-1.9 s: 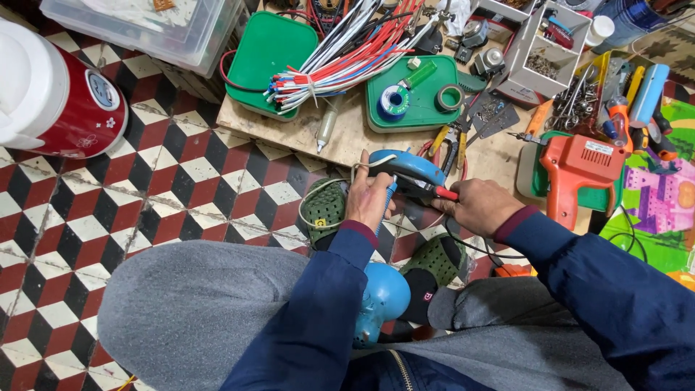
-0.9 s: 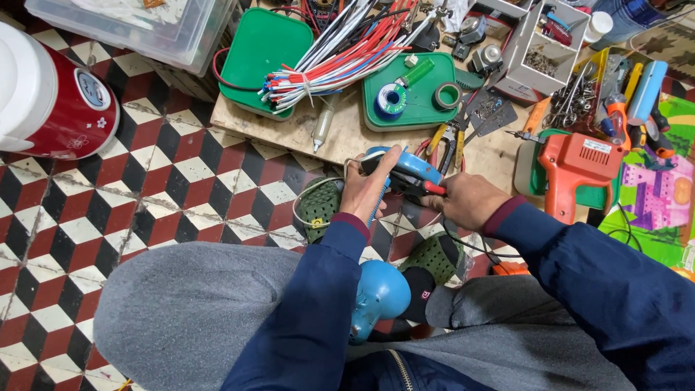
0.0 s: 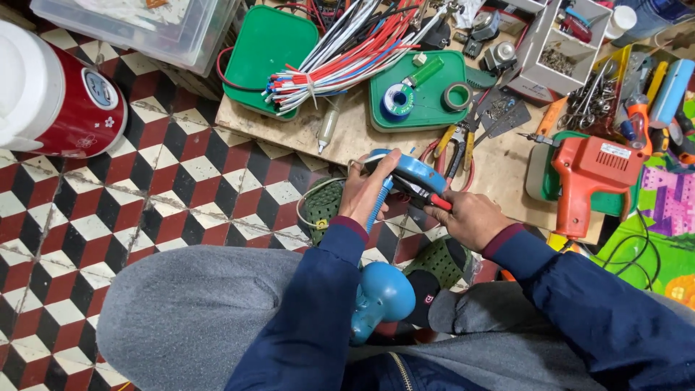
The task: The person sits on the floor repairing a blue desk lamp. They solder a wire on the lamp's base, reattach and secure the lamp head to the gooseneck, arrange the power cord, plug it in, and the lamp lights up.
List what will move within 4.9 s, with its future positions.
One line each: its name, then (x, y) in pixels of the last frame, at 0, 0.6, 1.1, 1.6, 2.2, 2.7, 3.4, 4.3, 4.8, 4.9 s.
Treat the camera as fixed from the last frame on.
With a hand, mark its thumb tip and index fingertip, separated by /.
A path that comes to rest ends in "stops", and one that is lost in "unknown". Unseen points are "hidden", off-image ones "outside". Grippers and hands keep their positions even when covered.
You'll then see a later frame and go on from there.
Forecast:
blue gooseneck desk lamp: (382, 241) (377, 252) stops
red-handled pliers: (429, 197) (418, 208) stops
left hand: (398, 157)/(368, 161) (388, 158)/(371, 165) stops
right hand: (431, 210)/(444, 216) (407, 217)/(411, 227) (405, 217)/(415, 232) (411, 220)/(420, 231) (415, 221)/(417, 228) (411, 220)/(418, 231) (408, 216)/(415, 229) (402, 216)/(416, 228) stops

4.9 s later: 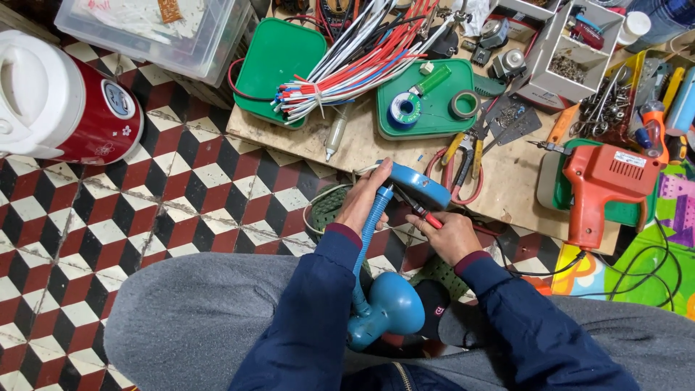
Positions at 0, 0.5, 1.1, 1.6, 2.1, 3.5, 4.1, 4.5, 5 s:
blue gooseneck desk lamp: (382, 254) (380, 253) (381, 256) (374, 260) (354, 287) (182, 183) (205, 182) (214, 189) (215, 185)
red-handled pliers: (426, 215) (421, 216) (432, 230) (487, 227) (474, 197) stops
white power cord: (327, 191) (325, 193) (326, 189) (317, 192) (368, 229) (359, 223) stops
left hand: (395, 162)/(378, 172) (390, 161)/(379, 172) (385, 159)/(379, 170) (378, 163)/(366, 167) (256, 166)/(307, 154) (242, 203)/(235, 188) (235, 194)/(232, 181) (247, 219)/(223, 198) (207, 234)/(199, 221)
right hand: (413, 220)/(425, 232) (408, 220)/(421, 234) (428, 245)/(436, 248) (491, 249)/(495, 257) (518, 217)/(509, 212) (162, 188)/(213, 146) (271, 226)/(274, 190) (255, 221)/(258, 200) (256, 219)/(264, 201)

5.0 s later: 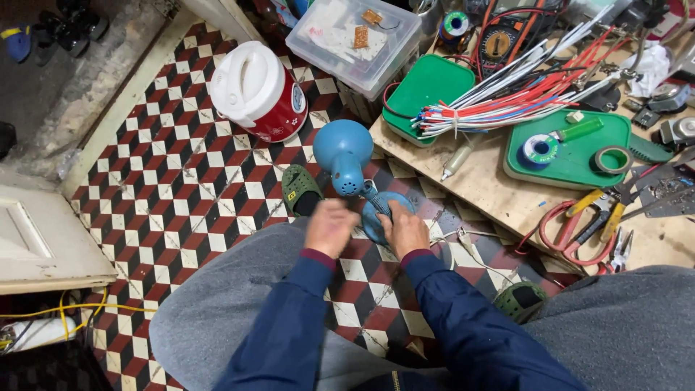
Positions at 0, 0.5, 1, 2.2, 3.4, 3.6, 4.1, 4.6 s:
blue gooseneck desk lamp: (358, 179) (356, 180) (363, 185) (482, 157) (507, 156) (505, 156) (501, 147) (487, 151)
left hand: (345, 210)/(340, 200) (377, 192)/(361, 184) (334, 191)/(324, 177) (497, 110)/(492, 51) (516, 63)/(492, 82) (518, 56)/(493, 89) (514, 73)/(493, 75) (482, 117)/(459, 91)
right hand: (379, 217)/(389, 205) (380, 218)/(388, 207) (382, 222)/(389, 214) (491, 132)/(466, 144) (508, 154)/(509, 143) (505, 158)/(505, 141) (503, 153)/(508, 132) (527, 143)/(518, 123)

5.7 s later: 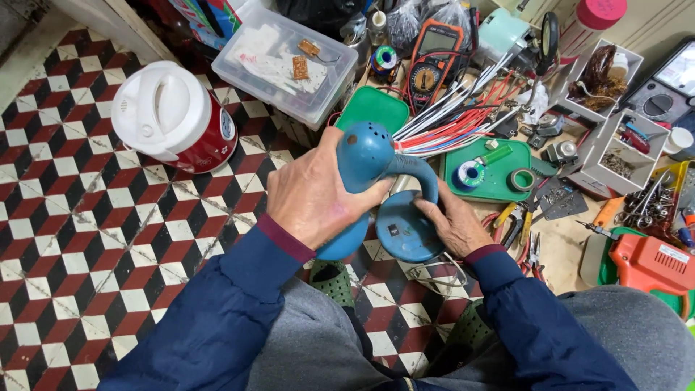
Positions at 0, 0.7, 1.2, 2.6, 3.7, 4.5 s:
blue gooseneck desk lamp: (382, 190) (401, 201) (384, 201) (257, 207) (231, 212) (231, 211)
white power cord: (443, 274) (443, 274) hidden (365, 235) (324, 252) (384, 235)
left hand: (387, 183)/(346, 142) (425, 197)/(380, 156) (403, 204)/(364, 166) (266, 201)/(253, 162) (215, 224)/(211, 189) (212, 185)/(201, 171)
right hand: (420, 203)/(421, 176) (441, 236)/(441, 238) (428, 236)/(427, 249) (392, 268)/(397, 265) (380, 281)/(380, 295) (440, 229)/(440, 231)

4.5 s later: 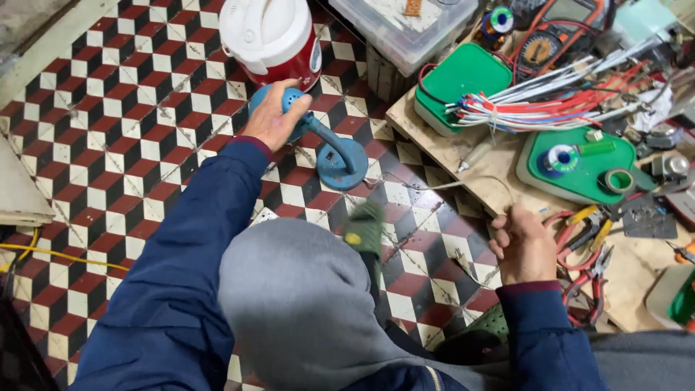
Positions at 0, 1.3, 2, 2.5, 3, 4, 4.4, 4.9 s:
white power cord: (483, 180) (482, 170) (497, 252) (459, 263) (452, 256) (469, 226) (475, 225) (491, 205)
left hand: (308, 97)/(298, 83) (444, 173)/(445, 171) (362, 186)/(368, 195) (386, 188)/(384, 186) (381, 205)/(373, 190) (392, 202)/(388, 194) (390, 205)/(387, 195) (418, 209)/(417, 203)
right hand: (517, 208)/(516, 211) (520, 181)/(506, 186) (611, 305)/(601, 319) unknown

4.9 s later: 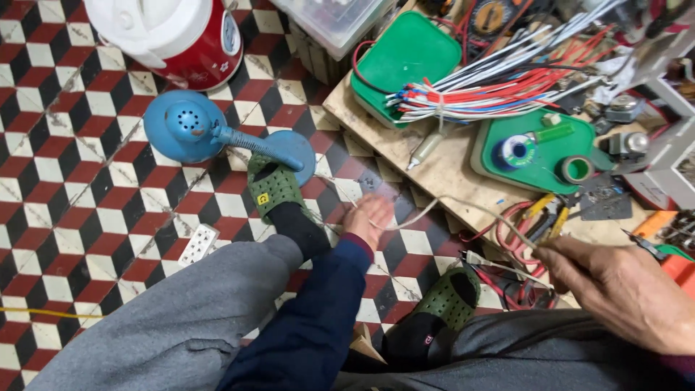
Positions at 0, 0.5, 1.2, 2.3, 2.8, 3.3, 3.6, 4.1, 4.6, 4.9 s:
white power cord: (445, 199) (488, 201) (435, 246) (419, 230) (385, 217) (388, 224) (399, 214) (427, 195) (495, 227) (457, 116)
left hand: (371, 203)/(371, 194) (394, 208)/(401, 202) (349, 182)/(354, 175) (357, 189)/(382, 186) (382, 244)/(400, 246) (386, 253)/(402, 257) (348, 224)/(362, 230) (342, 228)/(352, 229) (503, 194)/(482, 108) (448, 108)/(461, 91)
right hand: (553, 264)/(545, 260) (615, 236)/(615, 220) (553, 297)/(542, 322) (458, 213)/(473, 216) (396, 178)/(411, 183) (410, 191)/(422, 191) (470, 172)/(457, 179) outside (639, 97)/(592, 81) (546, 124)/(530, 113)

